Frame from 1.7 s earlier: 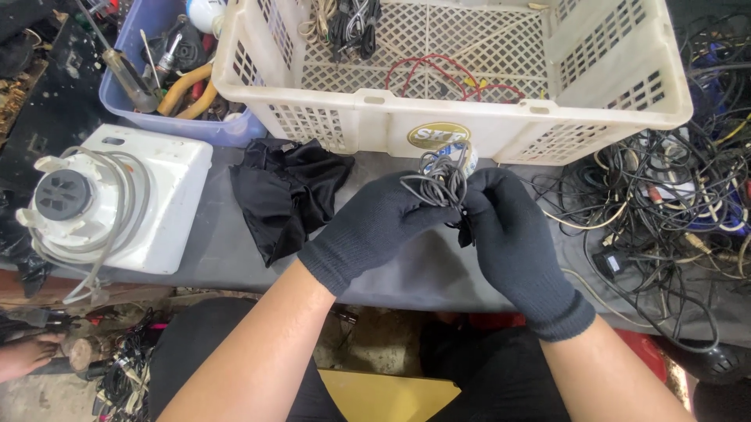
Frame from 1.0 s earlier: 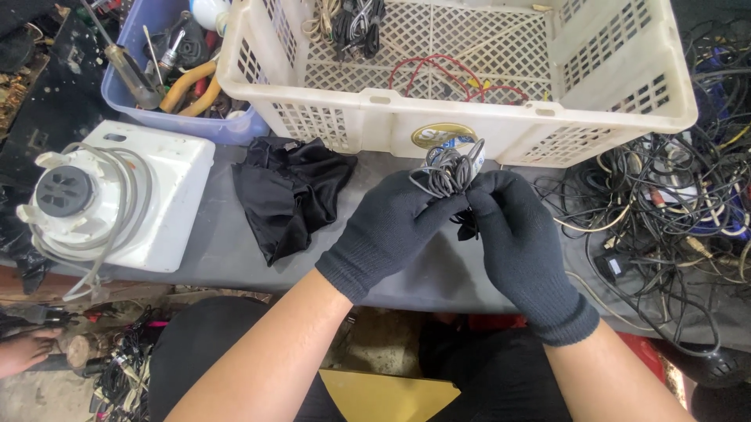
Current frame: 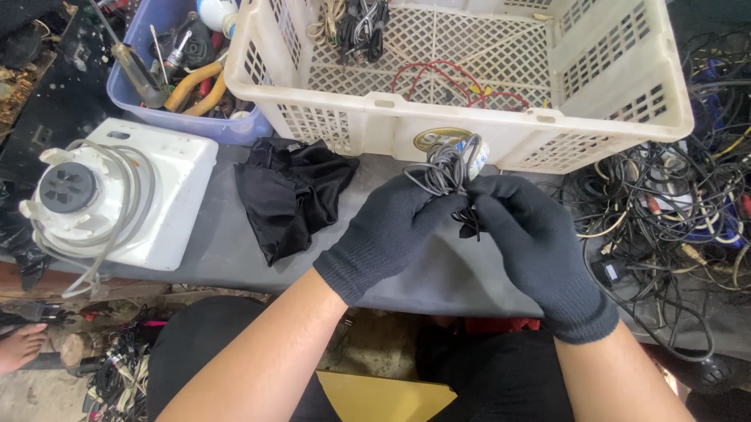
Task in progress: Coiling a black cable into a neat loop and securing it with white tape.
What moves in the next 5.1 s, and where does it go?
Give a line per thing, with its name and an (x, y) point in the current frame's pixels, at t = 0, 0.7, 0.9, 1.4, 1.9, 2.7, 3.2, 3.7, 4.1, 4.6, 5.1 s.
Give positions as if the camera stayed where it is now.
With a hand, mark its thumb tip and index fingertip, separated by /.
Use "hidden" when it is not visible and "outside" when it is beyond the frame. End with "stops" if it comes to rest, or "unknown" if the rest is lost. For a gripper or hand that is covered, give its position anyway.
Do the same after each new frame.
white tape roll with blue print: (469, 156) (467, 155) (470, 152) (474, 154) (472, 155) (471, 148) (474, 149) (475, 148) (473, 154) (464, 152) (447, 173)
left hand: (460, 193)/(460, 190) (461, 191)/(463, 185) (458, 191)/(460, 188) (461, 190)/(455, 203) (450, 185)/(444, 214) (449, 183)/(444, 215) (462, 205)/(462, 192) (465, 196)/(464, 196) (461, 198)/(457, 199) (450, 195)/(447, 196) (456, 195)/(451, 196)
right hand: (472, 198)/(465, 190) (465, 198)/(473, 174) (462, 200)/(476, 166) (470, 200)/(467, 193) (472, 195)/(459, 197) (452, 216)/(467, 167) (458, 216)/(465, 176) (470, 207)/(480, 172) (472, 201)/(485, 169) (460, 198)/(461, 162) (466, 187)/(477, 153)

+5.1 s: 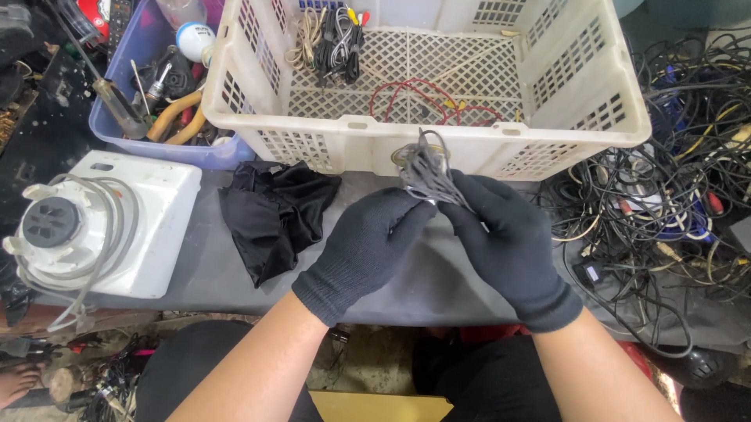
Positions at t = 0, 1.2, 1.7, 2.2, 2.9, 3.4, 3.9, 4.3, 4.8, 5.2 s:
coiled dark grey cable: (437, 184) (448, 182) (440, 187) (421, 185) (419, 185) (406, 181) (392, 175) (385, 177) (420, 200) (404, 184)
white tape roll with blue print: (424, 188) (419, 221) (413, 217) (406, 240) (408, 241) (399, 244) (394, 239) (389, 241) (399, 245) (403, 244)
left hand: (433, 208)/(429, 209) (444, 235)/(414, 234) (455, 221)/(448, 201) (438, 199)/(433, 207) (431, 192)/(432, 200) (424, 202)/(423, 209) (427, 186)/(420, 202) (418, 183)/(410, 202) (423, 183)/(419, 198) (434, 183)/(432, 196)
right hand: (442, 200)/(449, 167) (465, 212)/(457, 201) (447, 204)/(441, 202) (434, 206)/(435, 174) (432, 209)/(433, 184) (430, 207)/(422, 185) (426, 219)/(416, 204) (419, 224)/(406, 207) (420, 229)/(428, 179) (427, 221)/(426, 195)

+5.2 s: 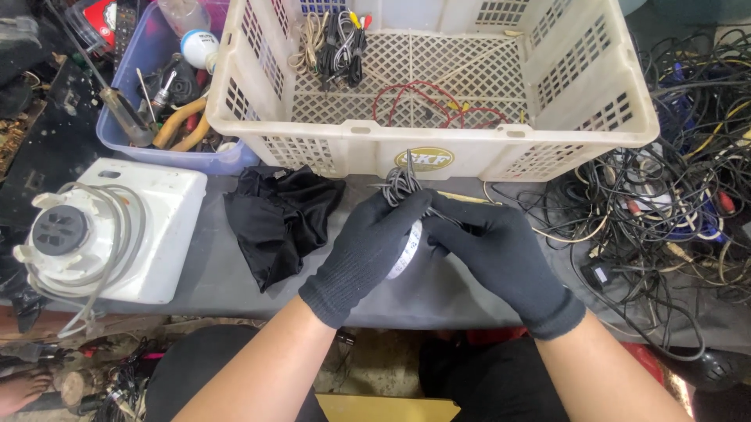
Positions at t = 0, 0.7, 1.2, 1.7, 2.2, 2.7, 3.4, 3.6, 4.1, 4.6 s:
coiled dark grey cable: (406, 188) (405, 193) (402, 192) (403, 192) (409, 189) (406, 190) (428, 193) (429, 195) (420, 191) (407, 191)
white tape roll with blue print: (406, 249) (405, 248) (409, 246) (411, 240) (411, 240) (408, 240) (416, 243) (418, 243) (422, 242) (411, 249)
left hand: (436, 187)/(434, 199) (452, 230)/(434, 199) (435, 237)/(440, 199) (435, 238)/(445, 208) (438, 219)/(438, 201) (437, 226)/(429, 206) (440, 240)/(429, 213) (443, 240)/(432, 216) (443, 250)/(436, 218) (447, 232)/(435, 218)
right hand: (430, 225)/(428, 199) (431, 206)/(427, 179) (433, 208)/(424, 185) (439, 210)/(426, 188) (433, 208)/(427, 188) (427, 206)/(419, 185) (443, 205)/(450, 182) (443, 208)/(453, 180) (433, 210)/(446, 189) (429, 216)/(430, 200)

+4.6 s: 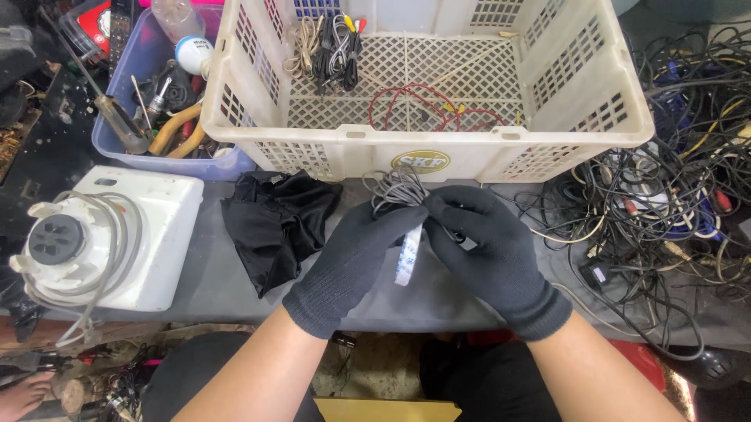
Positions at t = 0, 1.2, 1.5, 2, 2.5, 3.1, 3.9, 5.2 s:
coiled dark grey cable: (404, 193) (419, 191) (413, 195) (404, 194) (395, 203) (403, 201) (391, 184) (386, 207)
white tape roll with blue print: (408, 252) (416, 245) (414, 247) (417, 249) (403, 266) (406, 251) (393, 232) (429, 218)
left hand: (444, 234)/(432, 220) (458, 247)/(444, 212) (450, 239)/(436, 212) (452, 228)/(440, 194) (415, 203)/(411, 170) (403, 205)/(407, 182) (375, 182)/(375, 163) (410, 201)/(413, 189)
right hand: (426, 219)/(427, 203) (435, 210)/(447, 182) (432, 206)/(439, 189) (431, 215)/(428, 201) (423, 230)/(420, 206) (411, 218)/(412, 190) (393, 230)/(391, 214) (423, 223)/(416, 173)

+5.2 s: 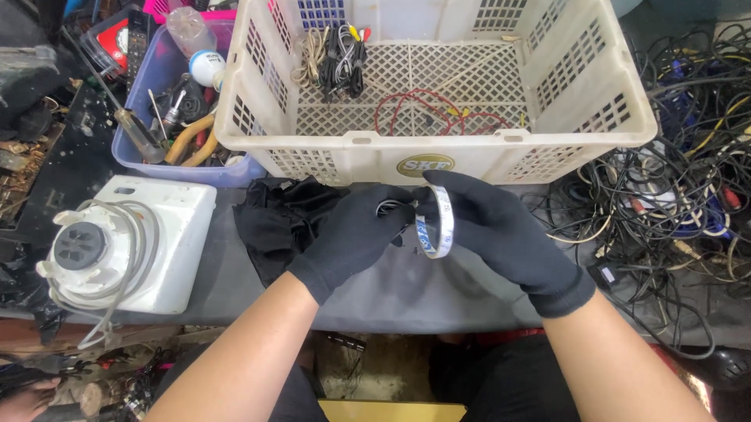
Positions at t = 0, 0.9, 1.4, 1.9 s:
coiled dark grey cable: (393, 211) (438, 243) (443, 247) (447, 259)
white tape roll with blue print: (434, 220) (456, 215) stops
left hand: (416, 204)/(419, 193) (445, 240)/(441, 219) (441, 249)/(435, 238) (449, 255)/(444, 249)
right hand: (428, 225)/(421, 177) (455, 182)/(446, 171) (450, 188)/(439, 180) (446, 188)/(436, 183)

